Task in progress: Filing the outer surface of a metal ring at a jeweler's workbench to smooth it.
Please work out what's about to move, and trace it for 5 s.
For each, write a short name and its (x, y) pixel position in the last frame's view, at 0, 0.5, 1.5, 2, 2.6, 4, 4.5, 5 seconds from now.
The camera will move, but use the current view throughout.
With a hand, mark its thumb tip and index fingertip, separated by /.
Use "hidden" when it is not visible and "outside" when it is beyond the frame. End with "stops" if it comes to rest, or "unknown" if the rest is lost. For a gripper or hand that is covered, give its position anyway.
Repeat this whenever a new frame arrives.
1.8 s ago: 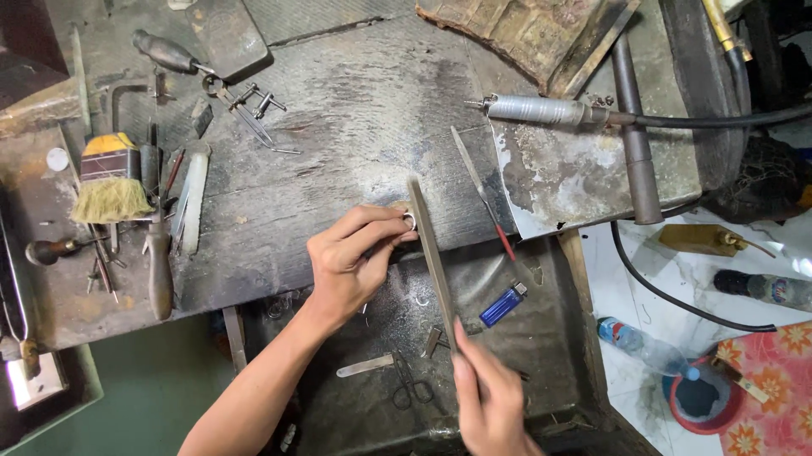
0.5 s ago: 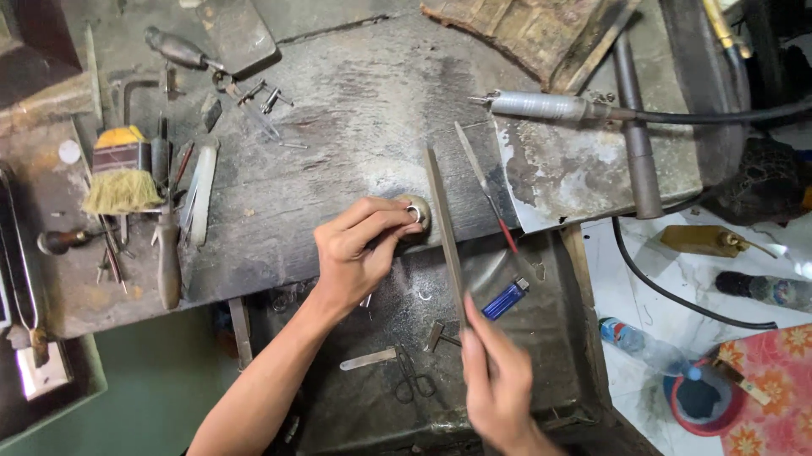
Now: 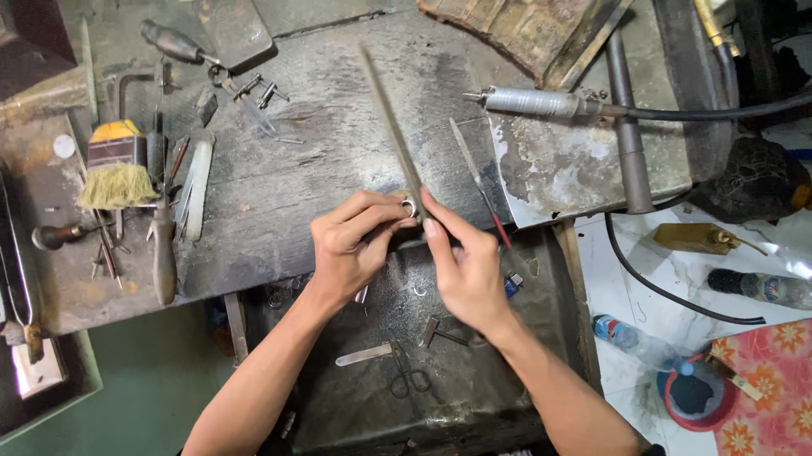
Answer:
long flat metal file: (420, 203) (455, 343) (423, 214) (454, 350) (464, 288) (430, 224) (440, 270) (455, 339)
right hand: (426, 230)/(424, 191) (456, 375)/(457, 339) (431, 247)/(425, 210) (457, 387)/(458, 355) (465, 327)/(469, 286) (437, 261)/(431, 222) (440, 308)/(442, 270) (456, 371)/(460, 336)

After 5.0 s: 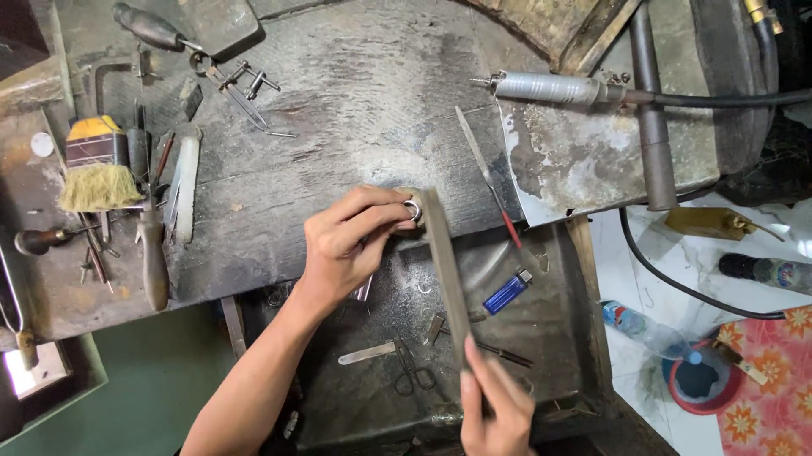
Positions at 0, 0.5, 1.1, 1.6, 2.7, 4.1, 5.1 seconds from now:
long flat metal file: (462, 345) (452, 257) (427, 215) (454, 337) (441, 236) (426, 216) (460, 283)
right hand: (462, 378)/(466, 342) (452, 301)/(453, 262) (449, 251)/(428, 219) (455, 374)/(458, 335) (451, 279)/(447, 234) (440, 253)/(424, 219) (466, 330)/(468, 286)

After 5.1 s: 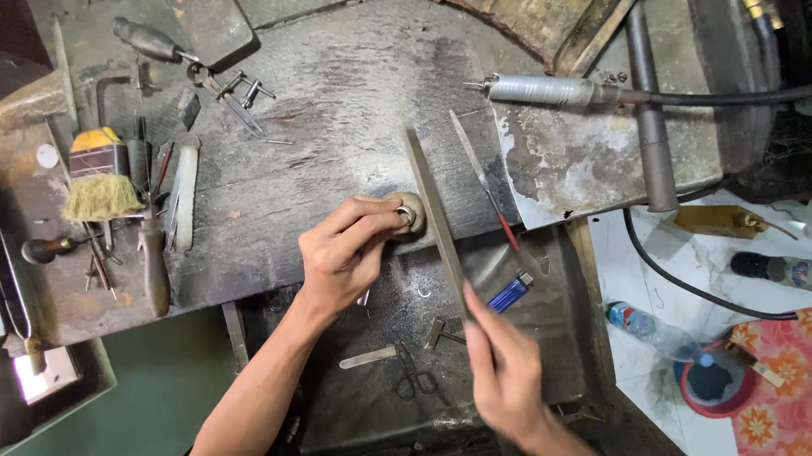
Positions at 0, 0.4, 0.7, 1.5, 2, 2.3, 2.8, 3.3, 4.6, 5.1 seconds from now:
long flat metal file: (458, 288) (447, 286) (455, 271) (472, 336) (451, 270) (488, 307) (472, 309) (460, 295) (465, 295) (468, 296)
silver metal ring: (406, 215) (404, 218) (405, 217) (407, 216) (405, 218) (399, 232) (413, 262) (408, 260) (417, 265) (411, 265)
left hand: (388, 230)/(400, 219) (384, 234)/(401, 220) (387, 230)/(398, 219) (389, 231)/(401, 223) (388, 232)/(399, 222) (399, 245)/(381, 226) (411, 272)/(395, 246) (409, 269)/(404, 250) (425, 285)/(419, 270) (423, 285)/(411, 277)
right hand: (465, 335)/(466, 290) (451, 329)/(449, 291) (461, 322)/(464, 278) (480, 385)/(481, 339) (468, 319)/(465, 273) (491, 340)/(498, 305) (435, 289)/(437, 261) (421, 272)/(421, 250) (430, 273)/(426, 255) (429, 275)/(424, 255)

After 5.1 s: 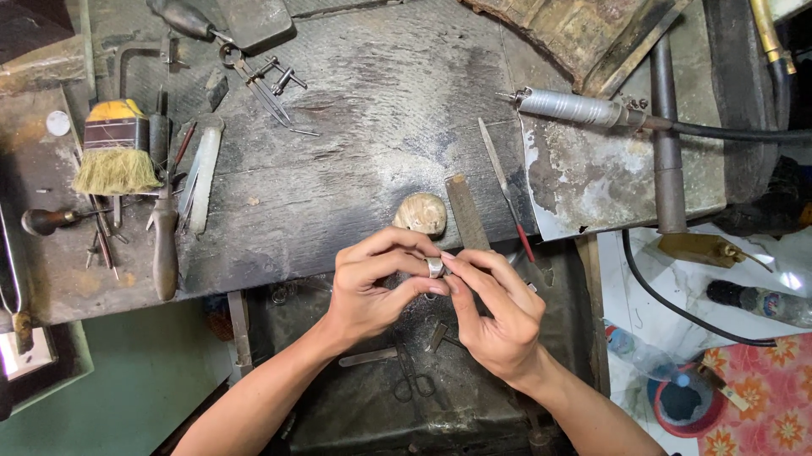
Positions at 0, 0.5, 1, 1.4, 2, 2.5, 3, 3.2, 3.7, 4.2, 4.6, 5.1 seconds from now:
long flat metal file: (490, 301) (495, 304) (497, 325) (475, 366) (455, 271) (473, 360) (458, 249) (475, 331) (459, 253) (456, 332) (472, 276) (453, 254)
silver metal ring: (434, 267) (414, 238) (435, 222) stops
left hand: (444, 288)/(433, 279) (430, 259)/(425, 225) (433, 233)/(423, 220) (436, 237)/(432, 227) (430, 237)/(433, 227) (431, 234)/(429, 223) (432, 236)/(430, 225) (433, 235)/(429, 222) (432, 235)/(430, 225) (427, 234)/(434, 221) stops
right hand: (450, 278)/(449, 258) (501, 334)/(520, 300) (499, 370)/(506, 330) (482, 409)/(483, 372) (460, 314)/(457, 275) (480, 405)/(480, 366) (464, 299)/(465, 251) (478, 374)/(481, 335) (467, 300)/(463, 255) (451, 369)/(455, 334) (466, 322)/(473, 283) (454, 295)/(453, 259)

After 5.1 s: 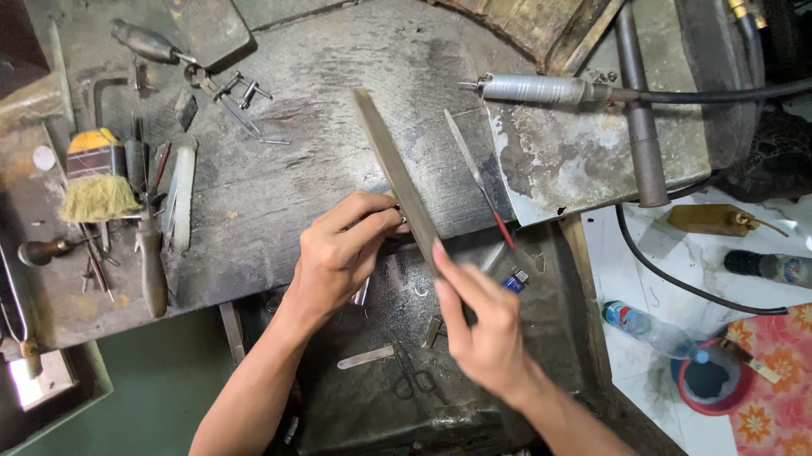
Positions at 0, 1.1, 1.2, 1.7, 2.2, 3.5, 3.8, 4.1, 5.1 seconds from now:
long flat metal file: (429, 246) (461, 320) (455, 352) (440, 238) (440, 281) (449, 345) (438, 242) (455, 347) (443, 286)
right hand: (434, 287)/(429, 250) (462, 360)/(465, 324) (456, 387)/(457, 355) (443, 283)/(441, 242) (442, 320)/(440, 285) (452, 381)/(453, 346) (441, 289)/(440, 248) (456, 383)/(455, 352) (442, 326)/(442, 291)

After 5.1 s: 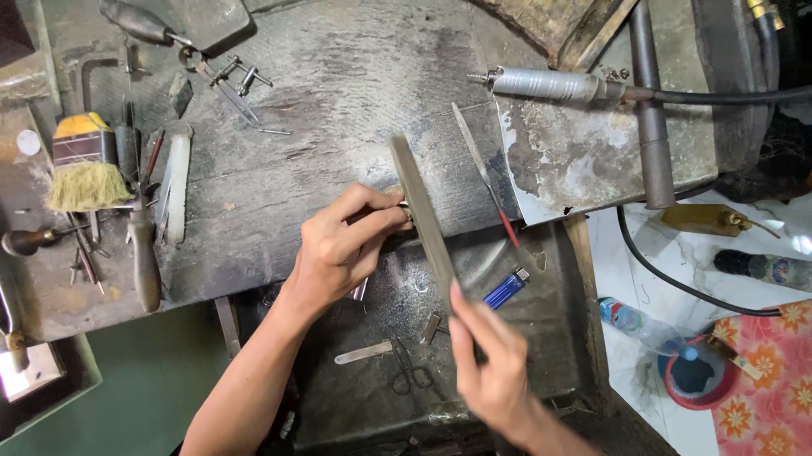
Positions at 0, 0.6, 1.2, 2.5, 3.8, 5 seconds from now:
long flat metal file: (447, 286) (452, 348) (462, 342) (453, 275) (450, 245) (473, 342)
left hand: (389, 225)/(403, 215) (390, 221)/(402, 214) (389, 224)/(403, 214) (384, 229)/(401, 216) (388, 221)/(396, 207) (412, 226)/(408, 214)
right hand: (445, 326)/(446, 291) (454, 382)/(456, 349) (463, 376)/(465, 342) (456, 318)/(455, 281) (460, 291)/(458, 247) (483, 384)/(485, 349)

